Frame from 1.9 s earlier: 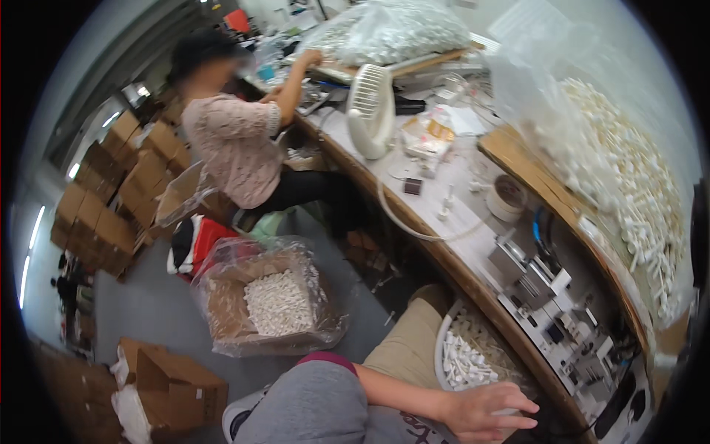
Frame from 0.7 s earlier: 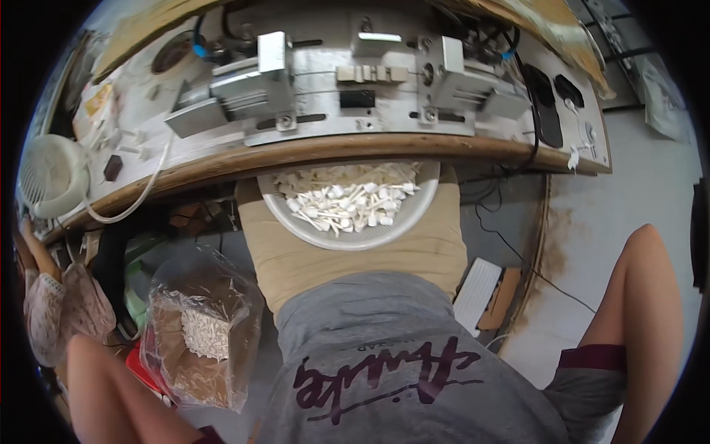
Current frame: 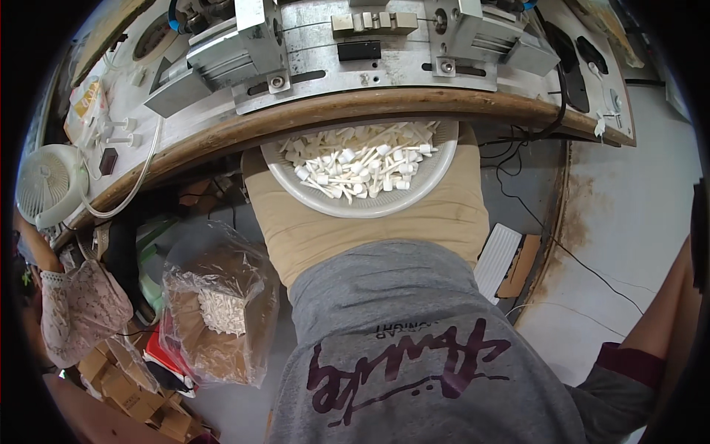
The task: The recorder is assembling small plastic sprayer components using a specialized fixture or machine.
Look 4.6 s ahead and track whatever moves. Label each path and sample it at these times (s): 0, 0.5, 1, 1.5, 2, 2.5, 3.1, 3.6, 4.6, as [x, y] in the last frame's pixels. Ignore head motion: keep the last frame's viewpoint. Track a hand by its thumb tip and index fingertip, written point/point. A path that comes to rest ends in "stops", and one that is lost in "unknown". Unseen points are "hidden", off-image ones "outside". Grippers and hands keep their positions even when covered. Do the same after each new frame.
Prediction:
left hand: [224, 85]/[214, 84] [224, 84]/[212, 83] [126, 145]/[122, 144] unknown

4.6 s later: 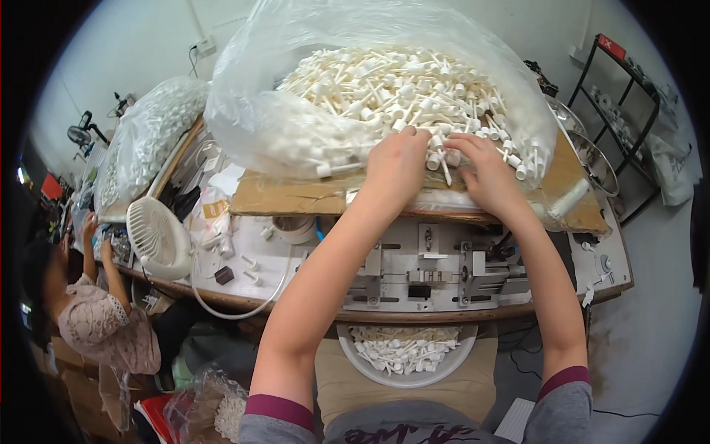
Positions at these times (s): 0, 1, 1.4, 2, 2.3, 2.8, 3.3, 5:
white plastic sprayer nozzle: hidden [477, 174] [464, 184] [456, 227] [452, 250] [442, 287] [422, 282] hidden
white plastic sprayer nozzle: hidden hidden hidden hidden hidden [417, 145] [469, 173] hidden
left hand: [420, 161]/[426, 138] [422, 318]/[426, 298] [417, 321]/[415, 302] [449, 267]/[438, 252] [447, 339]/[432, 306] [417, 149]/[426, 137] [448, 167]/[453, 159] [426, 251]/[424, 229]
right hand: [462, 167]/[449, 152] [473, 180]/[477, 163] [485, 196]/[471, 179] [477, 162]/[480, 148] [481, 179]/[479, 161] [441, 317]/[446, 302] [428, 322]/[427, 308] [449, 311]/[451, 293]

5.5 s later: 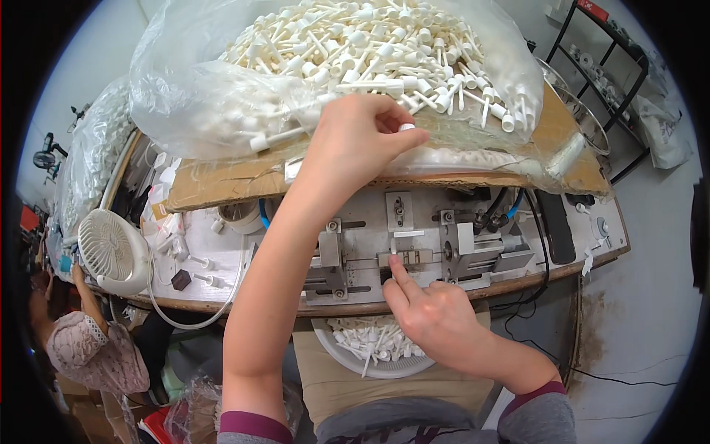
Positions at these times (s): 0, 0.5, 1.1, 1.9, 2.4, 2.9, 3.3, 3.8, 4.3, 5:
white plastic sprayer nozzle: [407, 128] [403, 276] [394, 247] hidden hidden hidden hidden hidden hidden hidden
white plastic sprayer nozzle: hidden hidden [433, 113] [401, 265] [395, 282] hidden hidden hidden hidden hidden
white plastic sprayer nozzle: hidden hidden hidden [414, 121] [377, 222] [393, 250] [395, 261] hidden hidden hidden
white plastic sprayer nozzle: hidden hidden hidden hidden [401, 123] [389, 133] [439, 200] [393, 256] hidden hidden
white plastic sprayer nozzle: hidden hidden hidden hidden hidden hidden [386, 124] [415, 120] [394, 266] [396, 277]
left hand: [420, 136]/[404, 123] [402, 311]/[402, 285] [402, 306]/[401, 282] [413, 128]/[410, 111] [377, 264]/[382, 218] [398, 306]/[400, 287] [406, 294]/[402, 268] [425, 139]/[393, 117] [388, 304]/[394, 280] [401, 282]/[400, 254]
right hand: [410, 308]/[405, 292] [458, 88]/[444, 66] [451, 120]/[456, 99] [411, 312]/[403, 288] [413, 305]/[401, 275] [411, 137]/[406, 121] [446, 233]/[448, 205] [411, 308]/[407, 293] [460, 133]/[454, 118] [445, 247]/[459, 220]

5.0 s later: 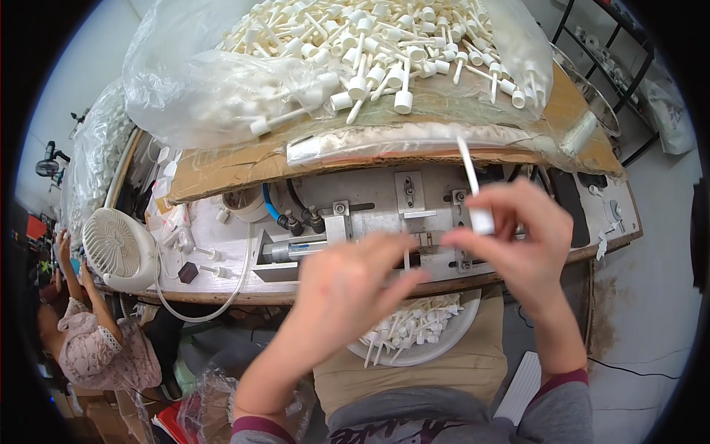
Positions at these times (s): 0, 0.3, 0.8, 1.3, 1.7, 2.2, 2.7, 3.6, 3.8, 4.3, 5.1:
white plastic sprayer nozzle: [476, 195] [426, 261] [401, 258] [404, 276] [407, 257] hidden hidden hidden hidden hidden hidden
white plastic sprayer nozzle: [404, 91] [403, 95] [414, 114] [387, 176] [394, 265] [404, 235] [401, 275] hidden hidden hidden hidden
white plastic sprayer nozzle: hidden hidden hidden hidden hidden [408, 118] [411, 244] hidden hidden hidden hidden
white plastic sprayer nozzle: hidden hidden hidden hidden hidden hidden hidden [403, 254] [404, 235] [405, 260] hidden
white plastic sprayer nozzle: hidden hidden hidden hidden hidden hidden hidden hidden [385, 105] [447, 240] [405, 262]
white plastic sprayer nozzle: hidden hidden hidden hidden hidden hidden hidden [357, 103] [357, 103] [357, 103] [364, 219]
left hand: [413, 266]/[411, 237] [415, 105]/[401, 85] [433, 146]/[422, 114] [398, 231]/[394, 183] [391, 304]/[398, 275] [410, 293]/[412, 271] [355, 116]/[356, 88] [402, 299]/[406, 278] [406, 290]/[410, 270] [403, 246]/[403, 214] [374, 245]/[375, 210]
right hand: [458, 228]/[473, 199] [430, 298]/[429, 278] [419, 310]/[404, 290] [424, 294]/[411, 269] [428, 153]/[426, 138] [414, 145]/[418, 124] [426, 301]/[423, 287] [398, 82]/[389, 73] [399, 102]/[391, 92] [446, 278]/[447, 249] [417, 221]/[420, 197]

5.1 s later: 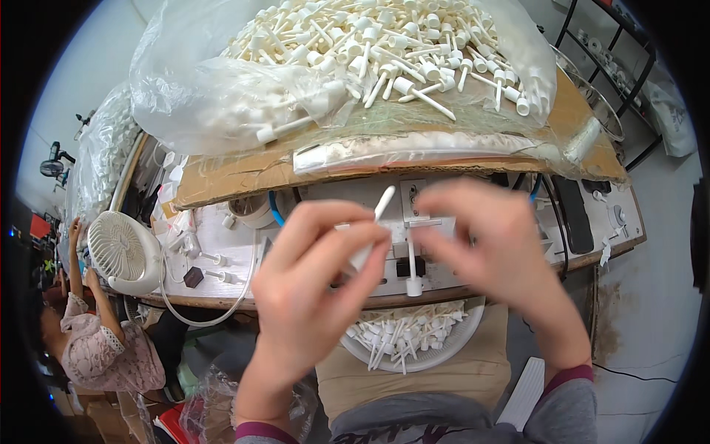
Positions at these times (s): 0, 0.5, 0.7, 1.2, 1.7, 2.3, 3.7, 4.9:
white plastic sprayer nozzle: [372, 228] [412, 249] [414, 242] [416, 271] hidden hidden hidden hidden
white plastic sprayer nozzle: [419, 95] [395, 113] [412, 125] [434, 270] [412, 240] hidden hidden hidden
white plastic sprayer nozzle: hidden hidden hidden [446, 113] [452, 98] [419, 277] [410, 240] [413, 268]
white plastic sprayer nozzle: hidden hidden hidden hidden hidden hidden [483, 88] [480, 223]
left hand: [381, 254]/[383, 219] [416, 306]/[418, 283] [418, 299]/[418, 278] [426, 151]/[415, 141] [421, 119]/[421, 98] [410, 324]/[419, 299] [418, 301]/[418, 266] [422, 279]/[417, 251]
right hand: [424, 230]/[427, 206] [388, 123]/[416, 114] [400, 137]/[432, 130] [445, 303]/[445, 286] [421, 300]/[424, 282] [344, 49]/[379, 10] [461, 99]/[467, 95] [473, 263]/[477, 232]

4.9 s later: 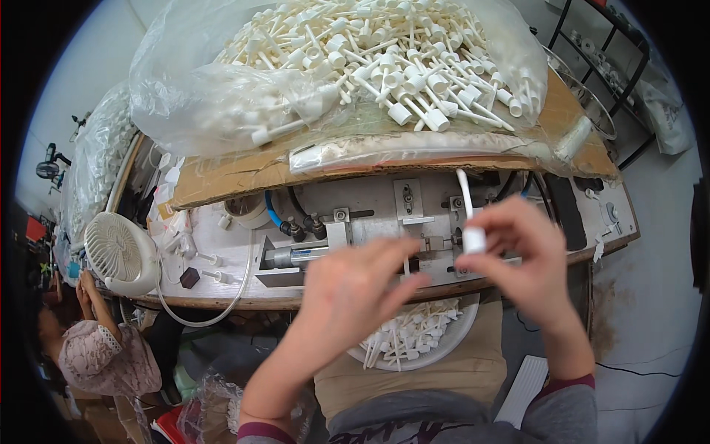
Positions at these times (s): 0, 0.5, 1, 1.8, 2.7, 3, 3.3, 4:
white plastic sprayer nozzle: [470, 218] [404, 238] [407, 270] hidden hidden hidden hidden hidden
white plastic sprayer nozzle: hidden hidden [412, 178] [406, 237] hidden hidden hidden hidden
white plastic sprayer nozzle: hidden hidden hidden [452, 123] [403, 236] [406, 258] hidden hidden
white plastic sprayer nozzle: hidden hidden hidden hidden [384, 107] [387, 238] [404, 242] hidden
white plastic sprayer nozzle: hidden hidden hidden hidden hidden hidden [444, 119] [406, 253]
left hand: [416, 275]/[410, 248] [420, 119]/[398, 100] [412, 213]/[416, 174] [403, 299]/[408, 277] [395, 123]/[380, 114] [402, 280]/[399, 246] [406, 299]/[409, 279] [403, 119]/[393, 109]
right hand: [465, 259]/[469, 228] [415, 296]/[411, 278] [456, 192]/[457, 177] [437, 151]/[448, 126] [418, 296]/[413, 276] [467, 147]/[474, 131] [426, 128]/[460, 124] [425, 305]/[422, 290]

